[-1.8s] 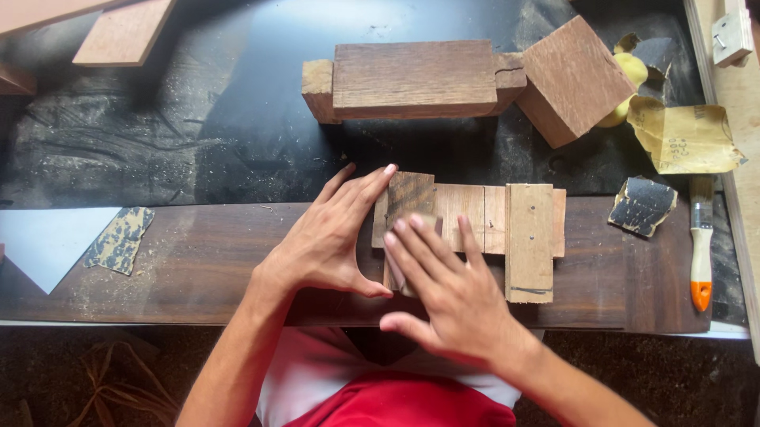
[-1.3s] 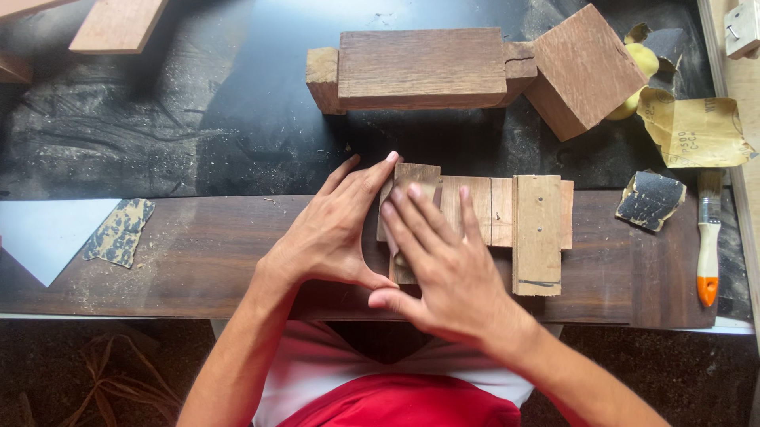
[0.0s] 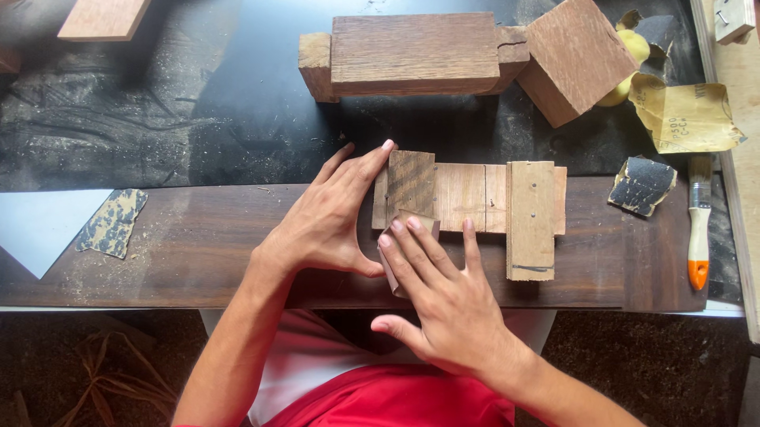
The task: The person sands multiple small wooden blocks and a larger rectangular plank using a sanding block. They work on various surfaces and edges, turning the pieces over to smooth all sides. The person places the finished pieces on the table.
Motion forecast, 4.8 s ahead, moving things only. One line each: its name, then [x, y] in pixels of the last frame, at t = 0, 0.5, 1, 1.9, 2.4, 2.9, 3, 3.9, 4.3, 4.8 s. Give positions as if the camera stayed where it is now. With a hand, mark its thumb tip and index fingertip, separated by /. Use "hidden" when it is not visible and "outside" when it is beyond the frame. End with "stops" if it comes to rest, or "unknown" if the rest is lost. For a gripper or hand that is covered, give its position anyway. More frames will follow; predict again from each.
wooden plank with two nailed cross blocks: [469, 199] [483, 199] [466, 200] [469, 200] [481, 200] [469, 198] [469, 199] [469, 200] [491, 204] [472, 200]
folded brown sandpaper: [407, 247] [413, 163] [413, 260] [411, 245] [415, 165] [406, 243] [408, 252] [418, 238] [424, 168] [421, 237]
right hand: [371, 324]/[388, 236] [364, 228]/[392, 148] [371, 338]/[393, 250] [362, 318]/[391, 231] [362, 229]/[393, 159] [356, 313]/[386, 229] [358, 325]/[387, 239] [369, 306]/[399, 223] [369, 227]/[400, 152] [373, 299]/[402, 222]

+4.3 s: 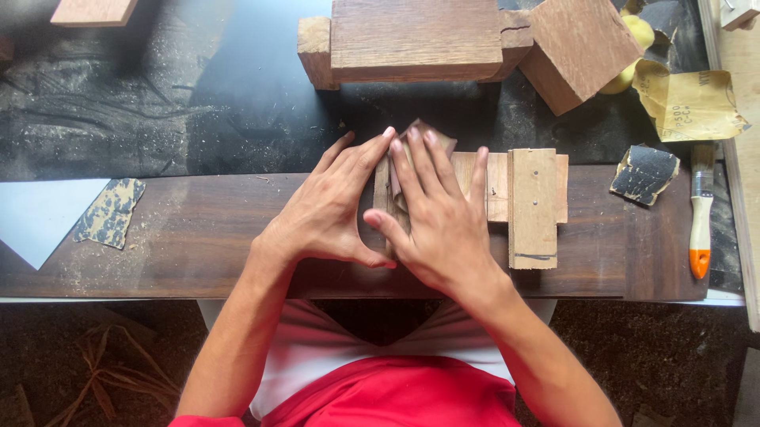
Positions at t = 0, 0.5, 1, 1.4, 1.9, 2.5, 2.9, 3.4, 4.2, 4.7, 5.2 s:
wooden plank with two nailed cross blocks: [489, 190] [470, 187] stops
folded brown sandpaper: [422, 154] [419, 224] [539, 186] [533, 158] [533, 257] [537, 165] [535, 260] [528, 153] [531, 227] [526, 188] [528, 258]
right hand: [366, 213]/[398, 138] [371, 286]/[400, 209] [547, 231]/[519, 173] [501, 196]/[510, 147] [504, 291]/[510, 246] [509, 200]/[514, 153] [503, 294]/[511, 249] [506, 186]/[506, 141] [510, 262]/[510, 214] [499, 225]/[500, 179] [504, 293]/[506, 248]

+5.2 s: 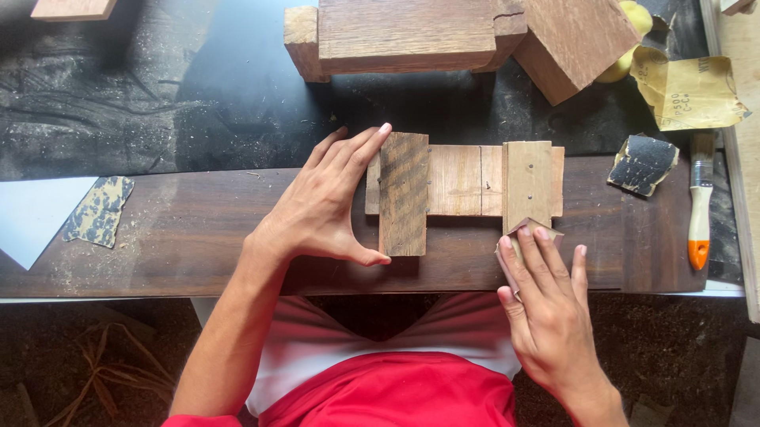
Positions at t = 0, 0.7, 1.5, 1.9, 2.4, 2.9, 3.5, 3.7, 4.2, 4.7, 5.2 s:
folded brown sandpaper: [527, 251] [522, 158] [519, 181] [519, 154] [521, 236] [524, 197] [530, 207] [528, 159] [527, 240] [525, 163] [529, 230]
right hand: [503, 288]/[504, 242] [489, 198]/[495, 152] [492, 221]/[492, 174] [487, 191]/[491, 144] [496, 273]/[495, 225] [499, 233]/[495, 188] [501, 244]/[501, 196] [504, 197]/[504, 152] [500, 281]/[504, 232] [502, 203]/[499, 156] [502, 268]/[505, 221]

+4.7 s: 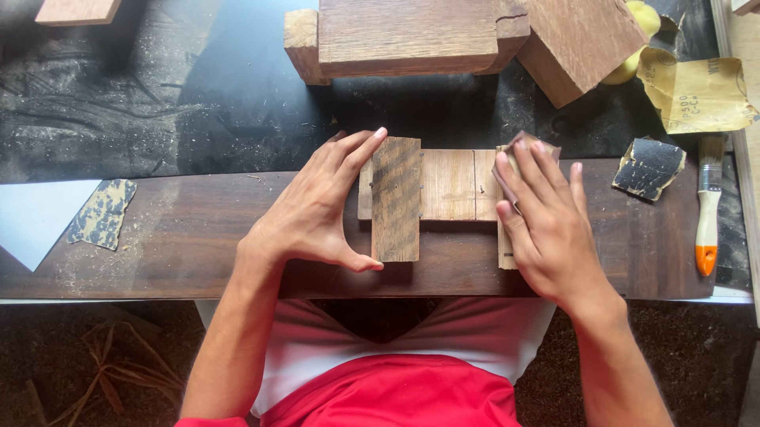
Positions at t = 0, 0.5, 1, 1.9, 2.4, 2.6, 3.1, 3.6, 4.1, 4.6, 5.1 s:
folded brown sandpaper: [526, 165] [531, 233] [528, 159] [529, 171] [533, 223] [533, 242] [527, 154] [525, 229] [523, 170] [528, 234] [523, 153]
right hand: [503, 205]/[500, 158] [503, 272]/[506, 223] [500, 202]/[502, 153] [504, 211]/[502, 164] [506, 263]/[508, 215] [506, 280]/[508, 232] [503, 195]/[507, 146] [501, 268]/[503, 221] [501, 211]/[502, 162] [507, 273]/[507, 227] [499, 193]/[500, 144]

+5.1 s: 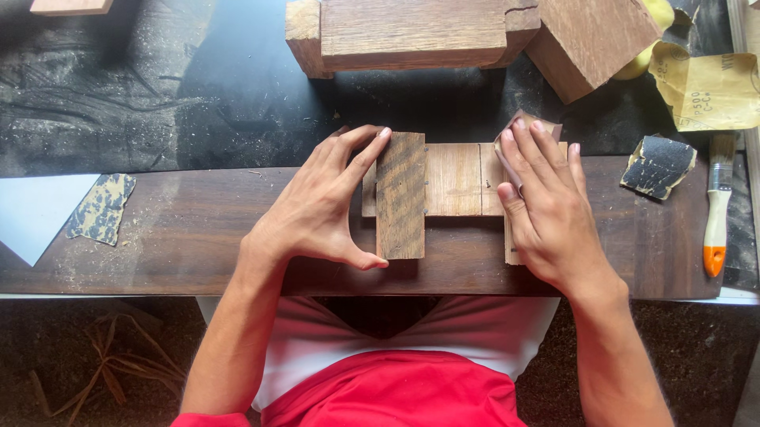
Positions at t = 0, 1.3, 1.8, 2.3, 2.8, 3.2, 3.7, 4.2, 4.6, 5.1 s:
folded brown sandpaper: [527, 145] [457, 161] [461, 202] [453, 160] [459, 188] [457, 155] [455, 199] [456, 184] [460, 197] [457, 176]
right hand: [503, 186]/[504, 136] [428, 212]/[441, 147] [457, 263]/[447, 192] [453, 226]/[436, 148] [465, 247]/[443, 173] [455, 229]/[444, 143] [466, 263]/[440, 186] [461, 247]/[440, 169] [468, 256]/[446, 180] [460, 235]/[440, 158]

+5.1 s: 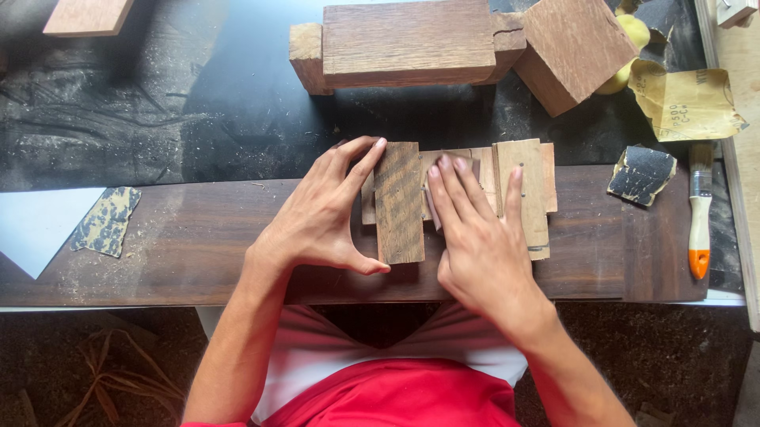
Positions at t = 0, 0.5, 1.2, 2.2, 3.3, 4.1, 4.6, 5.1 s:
wooden plank with two nailed cross blocks: [458, 184] [459, 186] [459, 185] [461, 184] [460, 186] [457, 190] [415, 232] [474, 235]
folded brown sandpaper: [452, 185] [454, 188] [453, 220] [453, 213] [448, 177] [466, 197] [466, 224] hidden
left hand: [386, 272]/[377, 139] [386, 271]/[379, 140] [387, 273]/[380, 142] [385, 274]/[381, 141] [385, 270]/[382, 140] [373, 243]/[371, 132] [397, 328]/[302, 110] [458, 318]/[455, 118]
right hand: [456, 242]/[436, 168] [459, 245]/[439, 171] [463, 277]/[436, 206] [464, 270]/[438, 198] [453, 234]/[432, 160] [472, 234]/[448, 190] [471, 251]/[460, 212] [486, 252]/[474, 224]

